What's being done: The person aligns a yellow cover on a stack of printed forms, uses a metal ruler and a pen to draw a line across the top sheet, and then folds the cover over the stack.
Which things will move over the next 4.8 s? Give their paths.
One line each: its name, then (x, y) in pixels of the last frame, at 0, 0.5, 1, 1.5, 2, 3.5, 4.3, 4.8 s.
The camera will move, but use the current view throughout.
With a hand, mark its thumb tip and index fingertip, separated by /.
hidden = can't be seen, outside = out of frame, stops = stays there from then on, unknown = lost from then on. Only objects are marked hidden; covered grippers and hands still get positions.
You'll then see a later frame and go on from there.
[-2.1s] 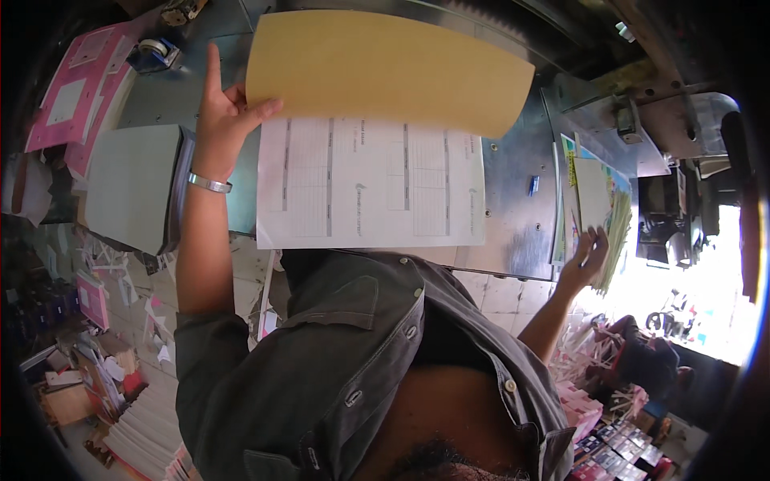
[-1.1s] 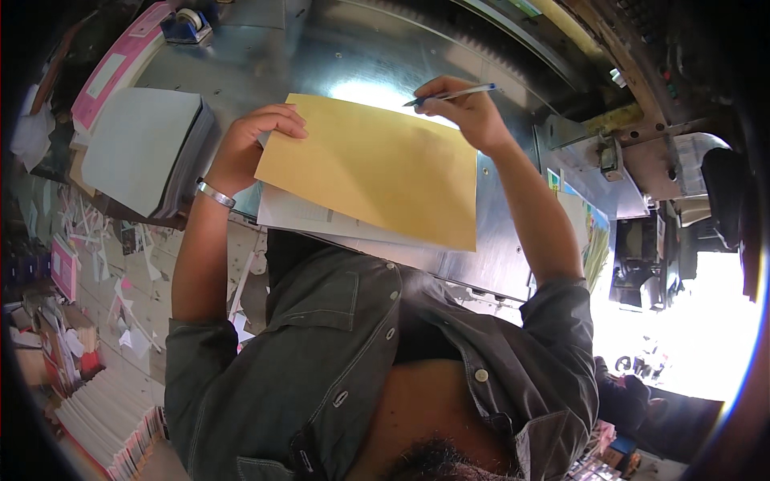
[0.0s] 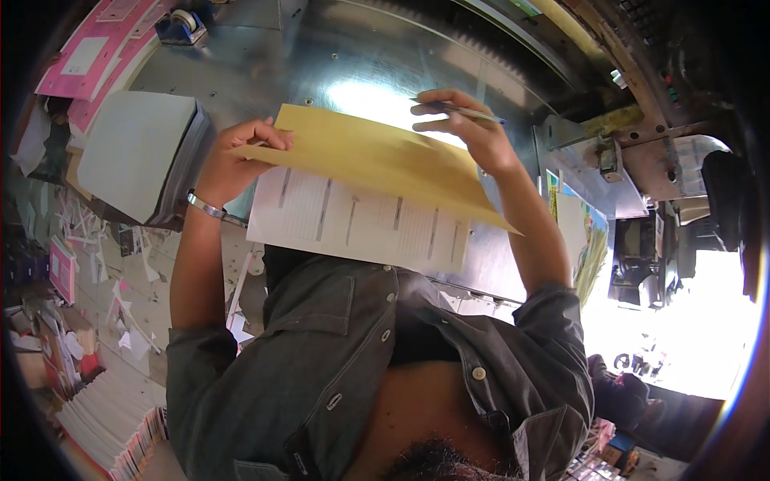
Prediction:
yellow cover sheet: (373, 156) (363, 187) (384, 106) (387, 91) (381, 99) (383, 79) (347, 70) (340, 71)
stack of printed forms: (359, 214) (359, 214) (359, 214) (359, 214) (364, 193) (387, 169) stops
long metal ruler: (553, 230) (553, 230) (553, 230) (553, 230) (553, 230) (549, 250) (494, 292) (387, 247)
blue and clear pen: (460, 111) (528, 196) (548, 195) (515, 147) (499, 121) (556, 261) (494, 380) (458, 400)
left hand: (282, 157)/(276, 150) (268, 193)/(266, 178) (262, 106)/(258, 97) (304, 42)/(294, 49) (284, 116)/(268, 77) (352, 155)/(352, 91) (364, 154)/(361, 91) (366, 148)/(359, 93)
right hand: (448, 114)/(423, 99) (541, 217)/(512, 171) (535, 209)/(538, 154) (477, 133)/(510, 113) (463, 111)/(485, 94) (534, 259)/(553, 253) (470, 382)/(482, 379) (431, 404)/(447, 399)

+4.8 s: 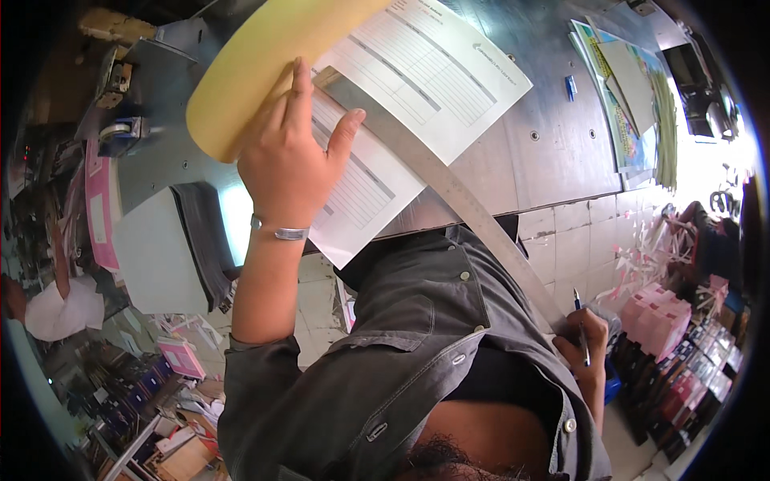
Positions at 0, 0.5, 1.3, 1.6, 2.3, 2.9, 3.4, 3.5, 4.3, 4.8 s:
long metal ruler: (450, 190) (436, 183) (423, 172) stops
blue and clear pen: (582, 327) (546, 264) (503, 242) (481, 222) stops
left hand: (356, 112)/(302, 63) (364, 112)/(313, 57) (363, 118)/(301, 62) (362, 118)/(299, 63) (363, 117)/(301, 63) (364, 121)/(301, 55) (364, 122)/(302, 48) stops
right hand: (556, 340)/(571, 329) (511, 298)/(523, 242) (491, 263)/(473, 220) (480, 247)/(451, 202) (490, 246)/(445, 198) (489, 239)/(446, 192) (489, 244)/(449, 194) stops

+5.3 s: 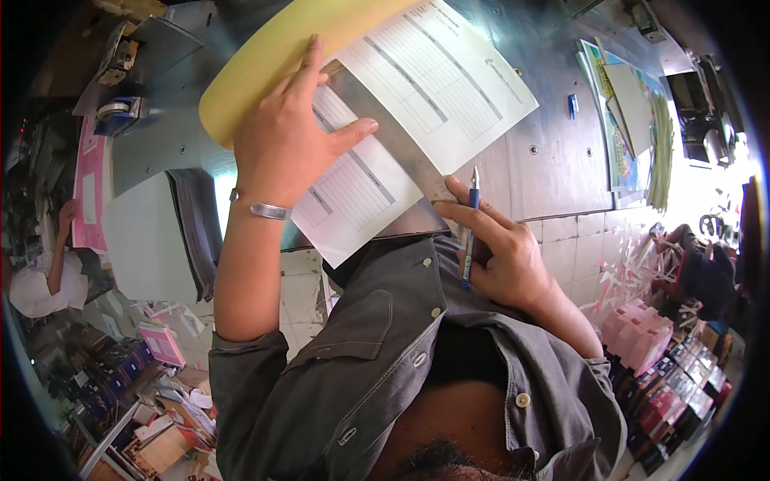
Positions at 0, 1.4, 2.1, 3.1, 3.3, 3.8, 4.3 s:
yellow cover sheet: (279, 54) (243, 52) (229, 56) (216, 66) stops
long metal ruler: (427, 178) (442, 193) stops
blue and clear pen: (470, 227) (494, 137) (491, 140) (486, 142) stops
left hand: (366, 126)/(316, 40) (381, 136)/(344, 11) (389, 146)/(350, 7) (422, 152)/(350, 17) (426, 154)/(355, 15) (425, 155)/(356, 15) (421, 158)/(355, 16)
right hand: (478, 254)/(445, 206) (460, 140)/(450, 132) (458, 144)/(448, 136) (454, 145)/(446, 137) stops

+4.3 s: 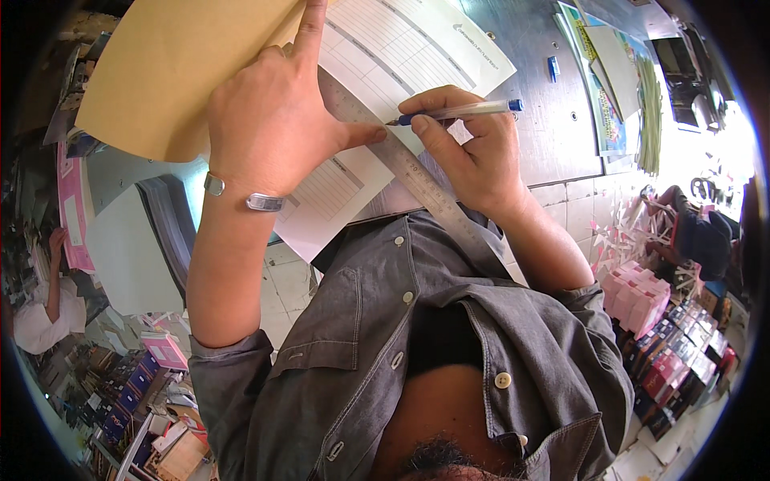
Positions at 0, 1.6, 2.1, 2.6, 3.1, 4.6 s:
yellow cover sheet: (180, 67) (228, 27) (239, 44) (331, 93) (293, 23) (281, 15)
long metal ruler: (409, 172) (520, 123) (603, 55) (642, 142) stops
blue and clear pen: (456, 113) (568, 251) (622, 102) (513, 26) outside outside
left hand: (388, 135)/outside (287, 96)/(224, 38) unknown
right hand: (417, 119)/(409, 109) (558, 233)/(562, 214) (609, 99)/(615, 81) (471, 39)/outside outside outside

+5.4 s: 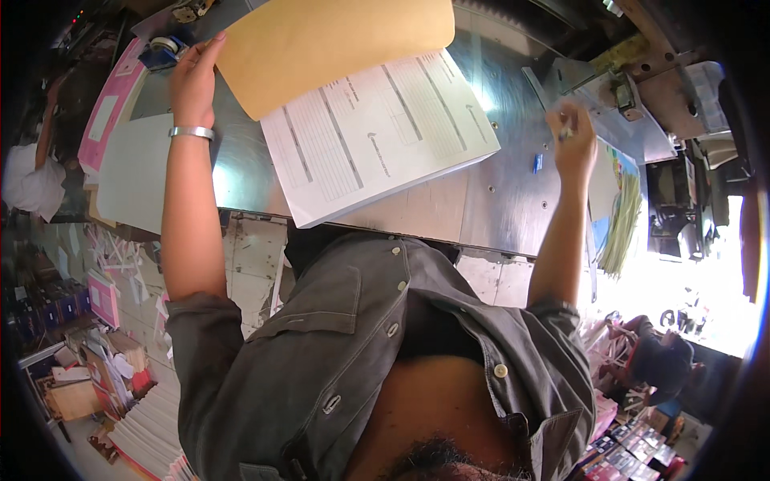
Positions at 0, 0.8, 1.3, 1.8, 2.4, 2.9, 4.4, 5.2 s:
yellow cover sheet: (337, 46) (344, 61) (342, 61) (321, 75) (309, 72) (315, 64) (309, 70) (370, 35)
long metal ruler: (587, 204) (563, 154) (567, 164) (493, 186) (392, 212) (388, 208) (413, 200) (567, 136)
blue and clear pen: (567, 124) (582, 183) (582, 189) (522, 274) (449, 295) (441, 292) (473, 303) (589, 172)
left hand: (220, 35)/(221, 44) (250, 61)/(257, 69) (251, 61)/(254, 70) (243, 64)/(249, 73) (241, 63)/(247, 71) (235, 65)/(243, 75) (238, 65)/(245, 74) (233, 20)/(241, 30)
right hand: (547, 117)/(565, 107) (567, 184)/(580, 181) (574, 186)/(583, 182) (504, 260)/(511, 252) (425, 293)/(439, 268) (420, 286)/(435, 260) (457, 288)/(470, 264) (580, 173)/(586, 160)

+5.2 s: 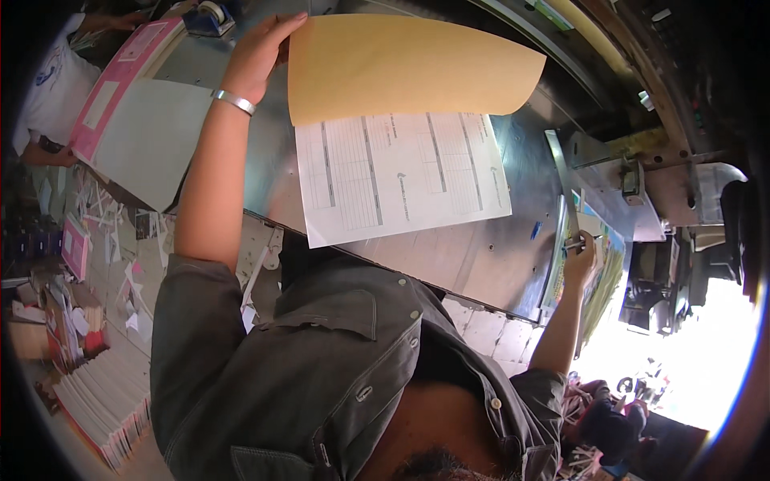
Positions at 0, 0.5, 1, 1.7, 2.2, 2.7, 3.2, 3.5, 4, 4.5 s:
yellow cover sheet: (409, 66) (406, 64) (408, 77) (403, 140) (389, 141) (394, 140) (398, 136) (402, 132) (399, 136) (391, 136)
long metal ruler: (568, 207) (563, 213) (563, 212) (566, 227) stops
blue and clear pen: (580, 243) (577, 247) (579, 220) (541, 212) stops
left hand: (298, 15)/(301, 28) (297, 13)/(297, 30) (300, 33)/(302, 45) (305, 134)/(301, 131) (312, 184)/(303, 166) (309, 141)/(295, 123) (384, 176)/(390, 132) (385, 174)/(387, 132) (401, 164)/(398, 125) (411, 167)/(411, 125)
right hand: (571, 242)/(579, 231) (569, 244)/(581, 235) (569, 224)/(583, 212) (445, 178)/(455, 131) (453, 158)/(455, 137) (433, 151)/(442, 114) (419, 158)/(434, 119) (417, 155)/(432, 119) (421, 159)/(434, 124) (422, 165)/(429, 128)

